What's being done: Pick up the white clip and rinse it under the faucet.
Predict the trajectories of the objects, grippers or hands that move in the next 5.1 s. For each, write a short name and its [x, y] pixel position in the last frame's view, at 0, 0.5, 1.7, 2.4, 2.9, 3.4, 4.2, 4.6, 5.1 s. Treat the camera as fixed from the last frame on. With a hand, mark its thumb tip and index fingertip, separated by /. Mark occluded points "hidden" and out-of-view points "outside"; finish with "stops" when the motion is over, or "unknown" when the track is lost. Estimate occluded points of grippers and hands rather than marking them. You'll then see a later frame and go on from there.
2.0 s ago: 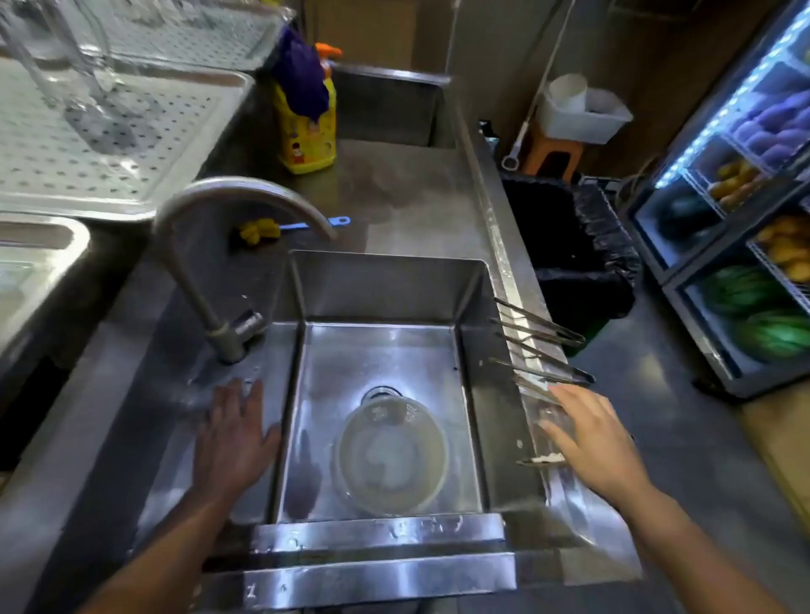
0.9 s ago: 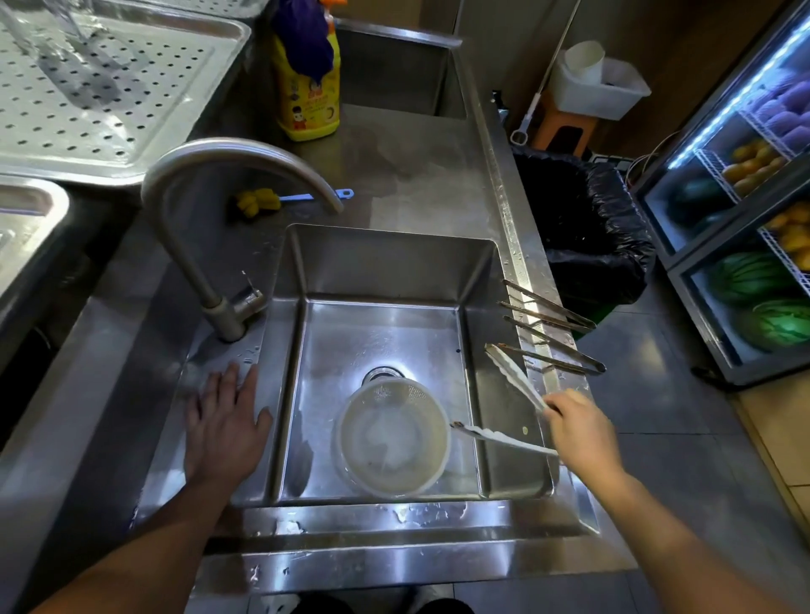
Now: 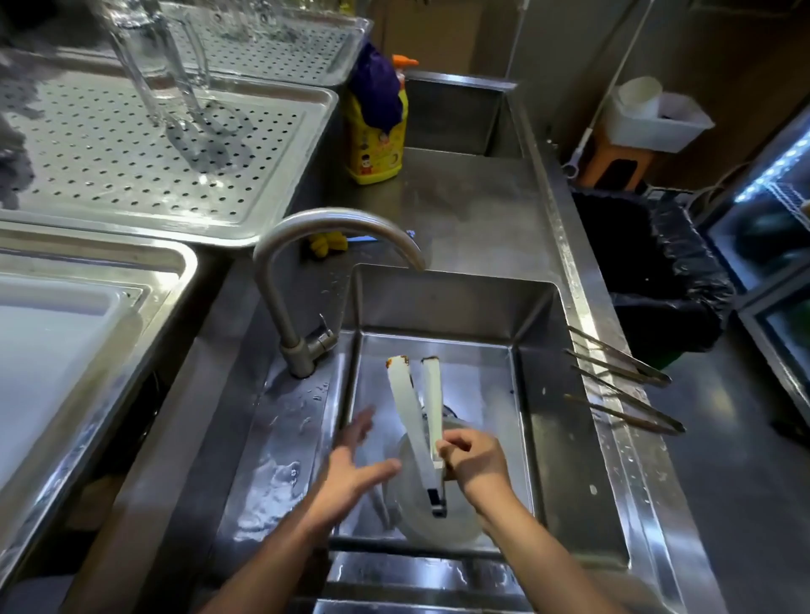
white plastic tongs: [423, 424] [343, 431] [320, 432] [322, 431] [321, 433] [311, 430] [306, 439] stops
left hand: [401, 466]/[377, 409] [375, 447]/[378, 437] [353, 453]/[363, 450] [346, 447]/[359, 450] [346, 455]/[357, 439] [347, 440]/[348, 434] [335, 447]/[343, 443] [338, 452]/[346, 444] [334, 458]/[340, 443]
right hand: [440, 447]/[430, 451] [398, 405]/[387, 405] [323, 312]/[328, 325] [325, 312]/[323, 317] [340, 327]/[329, 321] [340, 332]/[331, 325] [339, 331]/[332, 325] [338, 330]/[333, 326] [352, 339]/[348, 339]

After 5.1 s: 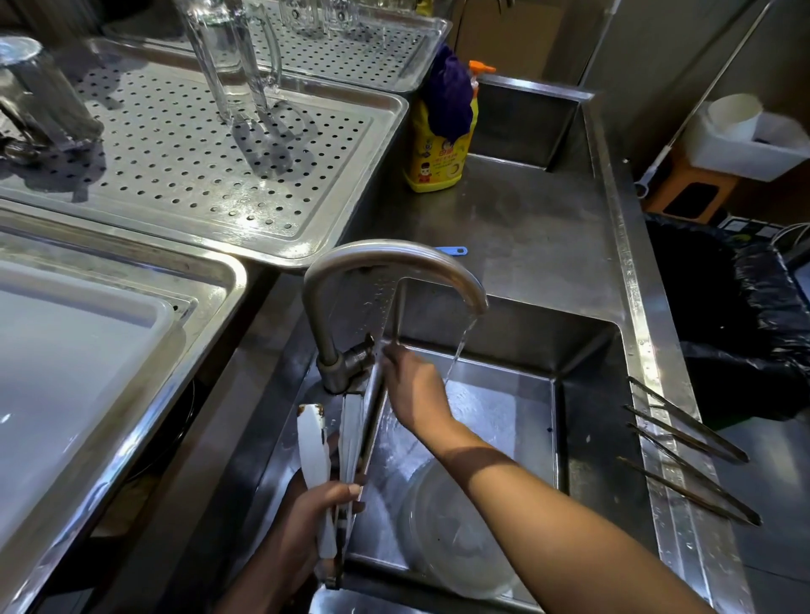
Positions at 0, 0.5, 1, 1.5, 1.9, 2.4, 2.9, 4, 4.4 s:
white plastic tongs: [329, 471] [405, 448] [409, 445] [417, 443] [414, 441] [413, 432] [421, 431] [425, 425] [421, 416]
left hand: [361, 501]/[368, 478] [421, 506]/[420, 461] [417, 497]/[420, 419] [428, 491]/[420, 414] [424, 488]/[421, 419] [436, 478]/[434, 443] [432, 471]/[446, 424] [444, 454]/[449, 432] [440, 446]/[441, 424]
right hand: [392, 365]/[387, 362] [421, 373]/[424, 406] [419, 380]/[416, 392] [429, 387]/[427, 378] [435, 395]/[432, 385] [450, 375]/[442, 382] [435, 385]/[435, 387] [449, 374]/[441, 379] [460, 359]/[439, 361]

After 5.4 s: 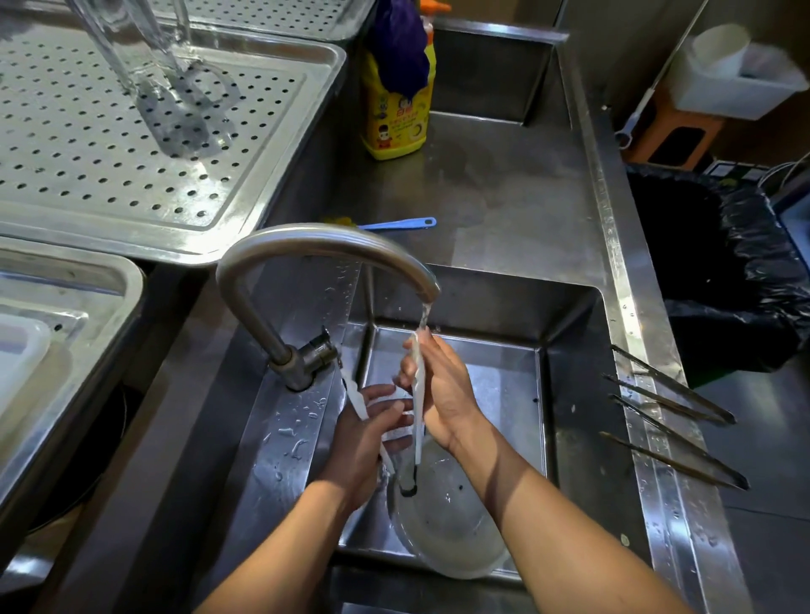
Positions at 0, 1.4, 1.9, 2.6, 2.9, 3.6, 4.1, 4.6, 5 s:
white plastic tongs: [397, 420] [385, 405] [391, 408] [392, 381] [392, 378] [396, 397] [389, 401] [379, 407] [388, 406]
left hand: [406, 407]/[401, 397] [401, 442]/[402, 397] [400, 446]/[417, 417] [406, 419]/[414, 367] [403, 404]/[414, 350] [405, 394]/[430, 375] [396, 386]/[413, 392] [383, 423]/[394, 402] [399, 423]/[409, 399]
right hand: [412, 337]/[402, 347] [407, 353]/[398, 345] [419, 351]/[416, 361] [415, 331]/[415, 318] [421, 331]/[419, 315] [396, 358]/[401, 368] [415, 323]/[395, 318] [430, 353]/[409, 340] [420, 332]/[410, 343]

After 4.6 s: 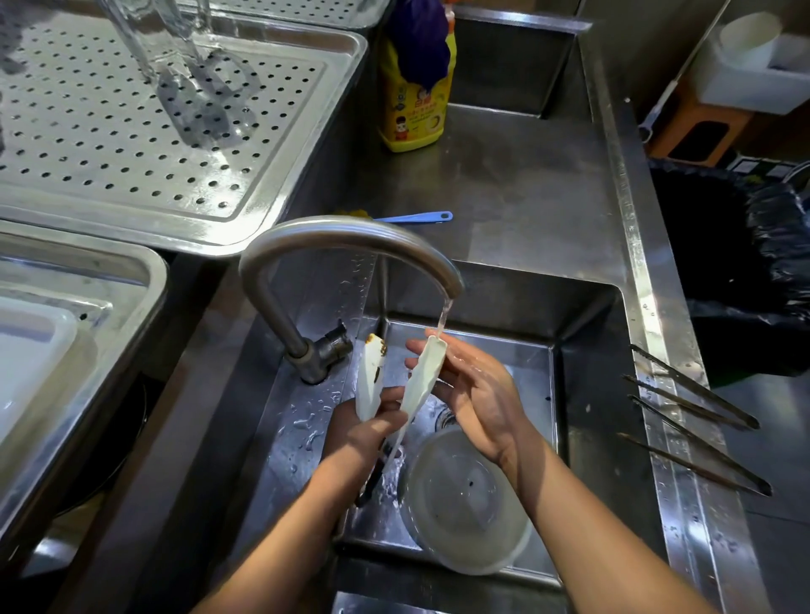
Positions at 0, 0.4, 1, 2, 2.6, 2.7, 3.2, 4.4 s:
white plastic tongs: [395, 403] [404, 402] [417, 403] [417, 386] [418, 386] [418, 386] [421, 421] [424, 380]
left hand: [399, 419]/[410, 398] [415, 420]/[425, 395] [408, 366]/[405, 392] [438, 397]/[437, 387] [438, 391]/[438, 384] [439, 390]/[440, 387] [421, 372]/[436, 381] [422, 395]/[438, 388]
right hand: [447, 349]/[426, 336] [437, 328]/[427, 339] [464, 345]/[445, 349] [412, 365]/[412, 359] [421, 350]/[415, 349] [419, 353]/[415, 354] [446, 362]/[438, 343] [450, 357]/[450, 342]

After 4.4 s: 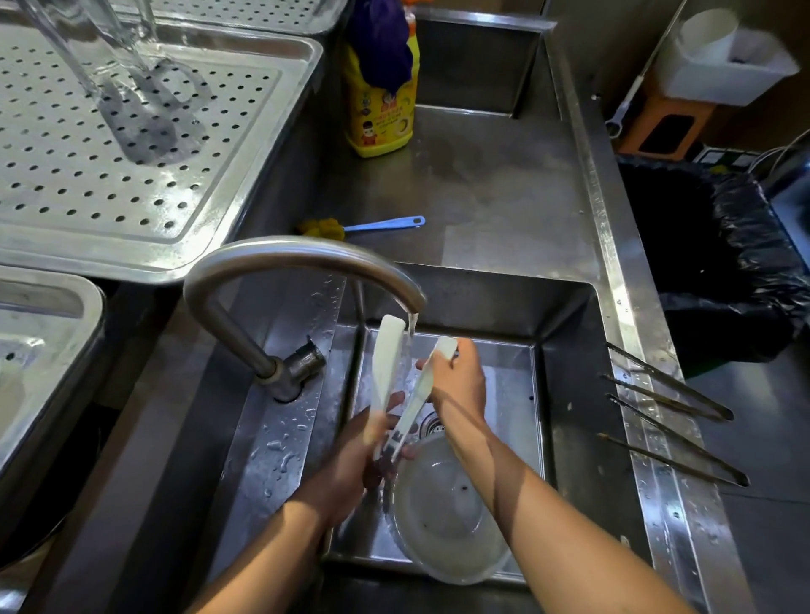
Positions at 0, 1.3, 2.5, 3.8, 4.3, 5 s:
white plastic tongs: [399, 392] [376, 405] [416, 370] [399, 374] [411, 374] [430, 332]
left hand: [396, 410]/[414, 400] [388, 441]/[394, 408] [426, 367]/[434, 408] [391, 359]/[420, 385] [389, 354]/[424, 393] [406, 341]/[429, 391]
right hand: [425, 367]/[424, 352] [410, 342]/[398, 342] [386, 328]/[399, 287] [373, 328]/[387, 330] [382, 348]/[397, 331] [409, 275]/[427, 289]

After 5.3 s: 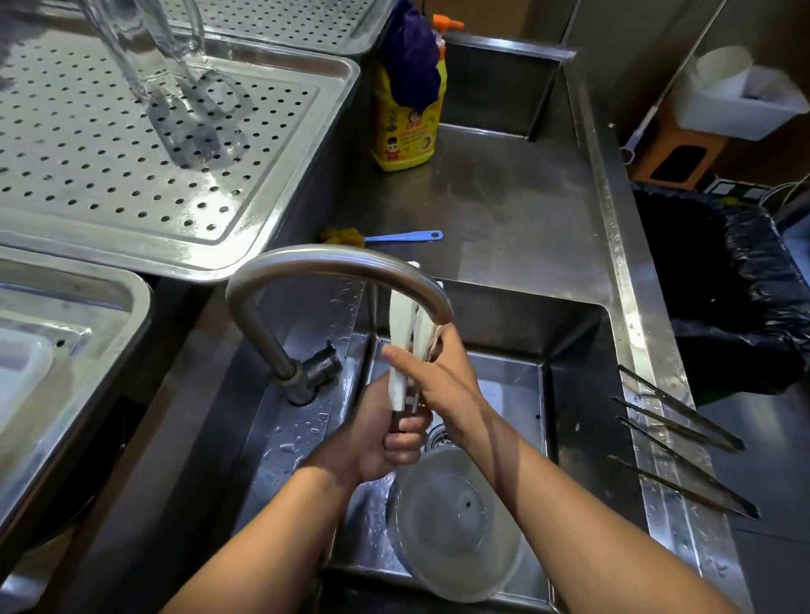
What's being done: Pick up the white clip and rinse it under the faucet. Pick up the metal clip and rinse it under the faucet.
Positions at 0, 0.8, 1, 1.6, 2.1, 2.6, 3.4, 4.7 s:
white plastic tongs: [408, 342] [462, 356] [440, 358] [414, 357] [419, 358] [453, 431] [458, 525] [482, 553]
left hand: [404, 350]/[427, 404] [418, 357]/[460, 389] [432, 378]/[453, 396] [400, 409]/[397, 375] [404, 379]/[408, 418] [318, 482]/[318, 430] [315, 477]/[316, 426] [324, 488]/[321, 428]
right hand: [388, 348]/[413, 319] [452, 382]/[475, 357] [429, 385]/[430, 375] [411, 381]/[398, 367] [388, 352]/[390, 352] [435, 407]/[439, 429] [454, 553]/[480, 515] [657, 492]/[689, 458]

